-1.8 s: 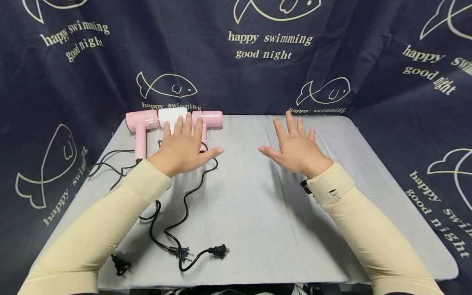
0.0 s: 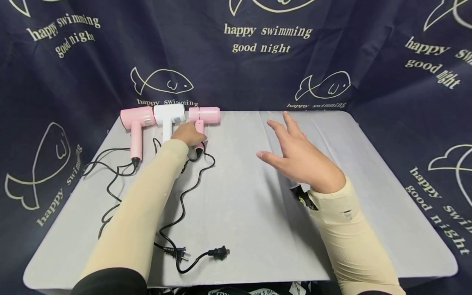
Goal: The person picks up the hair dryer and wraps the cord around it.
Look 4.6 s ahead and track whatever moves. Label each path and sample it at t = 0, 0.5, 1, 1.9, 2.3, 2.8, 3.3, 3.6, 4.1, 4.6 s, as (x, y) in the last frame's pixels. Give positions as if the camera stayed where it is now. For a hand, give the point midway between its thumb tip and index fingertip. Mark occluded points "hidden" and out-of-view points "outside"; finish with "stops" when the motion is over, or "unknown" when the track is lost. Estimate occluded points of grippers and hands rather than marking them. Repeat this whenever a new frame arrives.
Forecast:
pink hair dryer with black cord: (201, 120) (198, 101) (194, 38) (184, 61) (206, 71) (195, 87) (174, 99) (145, 86) (146, 86) (176, 103)
left hand: (204, 136) (205, 125) (207, 78) (210, 103) (227, 116) (178, 91) (173, 85) (146, 71) (146, 71) (178, 90)
right hand: (268, 136) (267, 137) (270, 130) (251, 131) (226, 140) (237, 149) (244, 135) (250, 154) (235, 156) (261, 137)

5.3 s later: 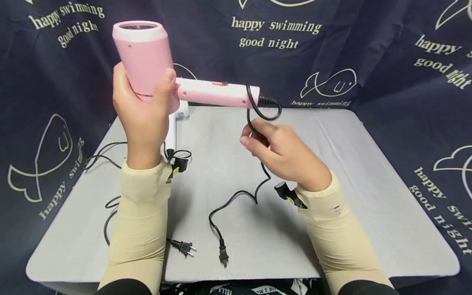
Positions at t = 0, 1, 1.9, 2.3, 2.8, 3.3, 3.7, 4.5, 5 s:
pink hair dryer with black cord: (162, 79) (164, 79) (182, 93) (176, 87) (151, 76) (158, 77) (186, 88) (196, 98) (184, 89)
left hand: (163, 67) (162, 64) (185, 82) (176, 73) (152, 64) (160, 63) (184, 74) (199, 85) (187, 78)
right hand: (249, 141) (256, 136) (271, 121) (258, 136) (243, 156) (242, 160) (257, 156) (274, 137) (261, 134)

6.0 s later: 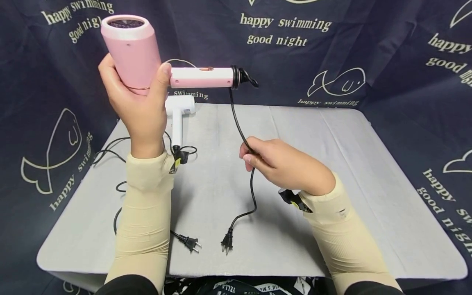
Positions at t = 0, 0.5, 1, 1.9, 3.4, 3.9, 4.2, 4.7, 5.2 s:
pink hair dryer with black cord: (151, 67) (177, 77) (198, 91) (181, 83) (193, 85) (204, 93) (206, 95) (198, 87) (181, 78)
left hand: (152, 55) (175, 62) (198, 79) (182, 70) (189, 72) (205, 81) (209, 82) (199, 76) (181, 68)
right hand: (250, 159) (265, 141) (290, 120) (267, 131) (274, 133) (286, 122) (286, 119) (270, 129) (250, 139)

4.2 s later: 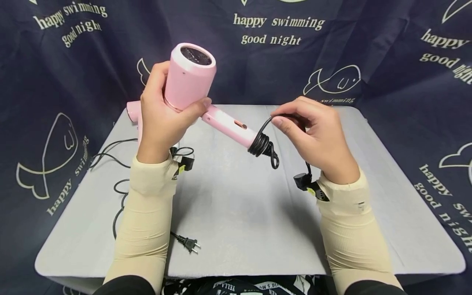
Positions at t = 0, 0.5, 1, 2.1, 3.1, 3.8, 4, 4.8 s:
pink hair dryer with black cord: (198, 96) (189, 88) (172, 80) (182, 84) (188, 89) (201, 97) (199, 97) (188, 89)
left hand: (200, 82) (190, 77) (172, 70) (178, 72) (183, 76) (200, 83) (200, 83) (188, 75)
right hand: (278, 119) (263, 129) (244, 139) (249, 138) (263, 130) (282, 118) (281, 117) (267, 134)

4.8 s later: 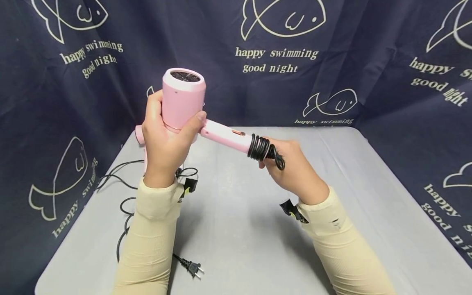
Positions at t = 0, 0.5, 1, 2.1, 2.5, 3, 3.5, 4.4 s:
pink hair dryer with black cord: (194, 114) (186, 108) (193, 114) (212, 124) (210, 124) (208, 123) (230, 109) (318, 122)
left hand: (194, 103) (184, 99) (189, 102) (210, 112) (209, 111) (207, 111) (202, 106) (197, 112)
right hand: (266, 153) (252, 157) (256, 165) (275, 145) (262, 146) (247, 147) (270, 130) (336, 139)

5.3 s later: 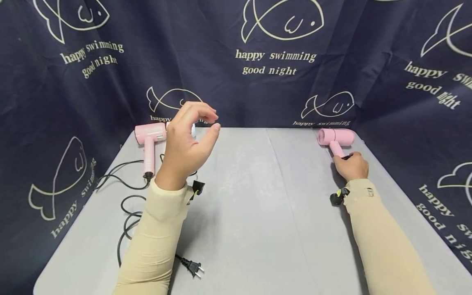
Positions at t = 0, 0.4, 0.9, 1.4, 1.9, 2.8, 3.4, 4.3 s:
white hair dryer with black cord: (192, 130) (192, 130) (192, 130) (192, 130) (192, 130) (191, 132) (195, 97) (191, 75)
left hand: (219, 121) (219, 122) (207, 117) (192, 124) (188, 140) (184, 151) (189, 121) (221, 106)
right hand: (352, 157) (352, 156) (340, 157) (326, 166) (306, 162) (297, 171) (294, 171) (241, 141)

